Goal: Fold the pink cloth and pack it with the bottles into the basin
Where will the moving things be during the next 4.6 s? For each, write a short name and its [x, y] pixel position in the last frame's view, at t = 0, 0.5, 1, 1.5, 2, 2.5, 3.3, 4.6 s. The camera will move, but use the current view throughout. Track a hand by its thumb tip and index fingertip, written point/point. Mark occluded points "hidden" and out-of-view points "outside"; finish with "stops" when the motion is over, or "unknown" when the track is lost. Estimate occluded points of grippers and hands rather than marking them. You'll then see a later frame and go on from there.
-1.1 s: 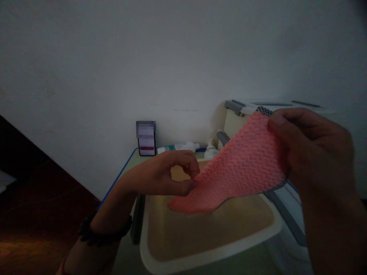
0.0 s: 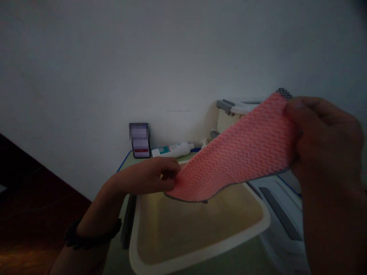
pink cloth with checkered trim: [241, 154] [242, 157] [227, 169] [201, 173] [184, 164] [199, 156] [196, 161] [204, 170]
left hand: [173, 184]/[177, 186] [170, 193]/[174, 183] [205, 195]/[208, 168] [194, 151]/[197, 147] [172, 129]/[172, 138] [175, 164]/[173, 130] [173, 149]/[173, 145] [190, 173]/[194, 163]
right hand: [285, 109]/[281, 110] [299, 106]/[292, 109] [235, 131]/[232, 134] [230, 119]/[212, 126] [207, 152]/[200, 127] [219, 154]/[215, 131] [214, 154]/[209, 152] [218, 160]/[214, 146]

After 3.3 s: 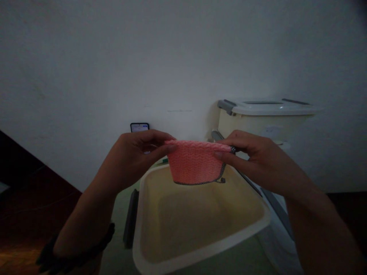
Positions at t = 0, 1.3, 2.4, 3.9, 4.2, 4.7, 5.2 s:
pink cloth with checkered trim: [197, 160] [206, 169] [195, 181] [190, 175] [199, 179] [198, 189] [192, 174]
left hand: [175, 149]/[175, 144] [191, 173]/[196, 163] [188, 171]/[184, 151] [170, 151]/[163, 149] [174, 173]/[185, 162] [192, 173]/[190, 171] [184, 156]/[181, 157]
right hand: [216, 154]/[210, 152] [220, 159]/[216, 146] [213, 172]/[214, 170] [220, 157]/[227, 160] [216, 155]/[223, 145] [193, 170]/[199, 150] [195, 172]/[195, 172]

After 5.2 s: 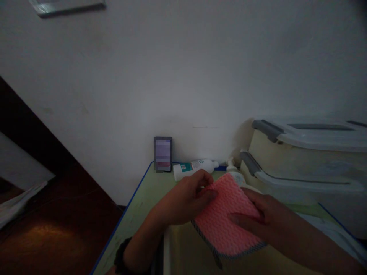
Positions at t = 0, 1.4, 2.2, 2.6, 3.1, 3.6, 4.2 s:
pink cloth with checkered trim: [227, 217] [223, 194] [225, 194] [227, 206] [230, 210] [230, 205] [228, 211]
left hand: [218, 193]/[213, 193] [210, 182]/[208, 187] [213, 176]/[207, 177] [223, 197]/[223, 193] [228, 204]/[231, 201] [226, 203]/[226, 199] [222, 193]/[226, 192]
right hand: [230, 215]/[228, 211] [240, 195]/[235, 183] [248, 179]/[242, 188] [239, 206]/[233, 193] [238, 208]/[231, 202] [238, 204]/[233, 201] [240, 201]/[233, 197]

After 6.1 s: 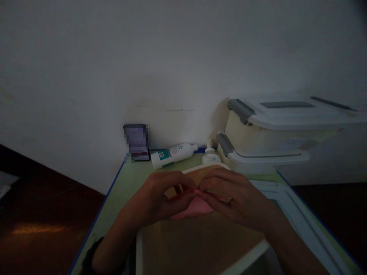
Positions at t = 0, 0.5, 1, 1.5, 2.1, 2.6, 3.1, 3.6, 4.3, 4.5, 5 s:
pink cloth with checkered trim: [196, 205] [196, 206] [197, 206] [203, 197] [200, 189] [201, 185] [197, 191] [199, 187] [195, 188] [194, 188] [200, 185]
left hand: [191, 195]/[194, 193] [190, 196]/[193, 195] [188, 198]/[192, 197] [190, 200]/[193, 187] [187, 192]/[194, 188] [187, 187]/[191, 183] [190, 191]/[191, 183] [189, 187]/[189, 177] [187, 185]/[186, 184] [186, 184]/[184, 184] [185, 183]/[183, 184]
right hand: [202, 197]/[200, 197] [201, 197]/[200, 197] [201, 199]/[201, 199] [215, 186]/[214, 187] [219, 184]/[214, 183] [219, 181]/[214, 179] [209, 189]/[206, 187] [213, 186]/[210, 180] [209, 187]/[207, 183] [209, 187]/[204, 183] [218, 180]/[219, 182]

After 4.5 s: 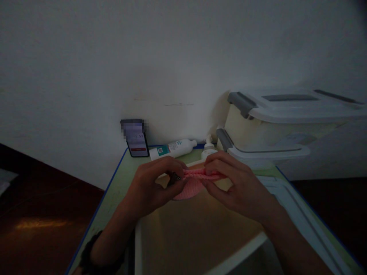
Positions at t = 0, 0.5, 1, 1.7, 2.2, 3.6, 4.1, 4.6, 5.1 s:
pink cloth with checkered trim: [193, 183] [198, 180] [196, 177] [196, 172] [196, 173] [193, 178] [198, 178] [196, 179] [201, 173]
left hand: [185, 179]/[183, 179] [184, 179]/[182, 179] [178, 173]/[175, 174] [177, 167]/[171, 158] [170, 159]/[171, 156] [186, 178]/[186, 166] [187, 175]/[188, 171] [185, 177]/[186, 169] [182, 172]/[185, 178]
right hand: [208, 182]/[203, 178] [217, 175]/[218, 177] [213, 172]/[218, 173] [212, 167]/[221, 168] [217, 164]/[223, 162] [205, 186]/[210, 147] [209, 174]/[206, 169] [205, 193]/[193, 181] [213, 177]/[209, 184]

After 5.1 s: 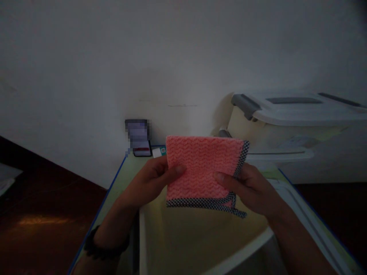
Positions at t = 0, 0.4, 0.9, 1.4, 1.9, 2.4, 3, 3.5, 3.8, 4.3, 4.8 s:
pink cloth with checkered trim: [205, 172] [203, 173] [205, 180] [206, 189] [205, 189] [199, 182] [201, 179] [197, 185] [199, 189] [203, 202] [209, 195]
left hand: [186, 170]/[189, 176] [186, 170]/[190, 180] [180, 175]/[185, 166] [171, 177]/[179, 170] [170, 179]/[176, 182] [161, 168]/[170, 176] [185, 182]/[187, 158] [194, 188]/[189, 179] [196, 192]/[190, 186] [198, 199]/[197, 196] [197, 202]/[196, 187]
right hand: [216, 177]/[212, 184] [220, 171]/[208, 170] [220, 182]/[207, 168] [230, 184]/[212, 174] [228, 179]/[214, 183] [248, 168]/[220, 178] [213, 187]/[210, 170] [212, 181]/[209, 175] [210, 181]/[211, 178] [203, 201]/[200, 192] [207, 198]/[206, 186]

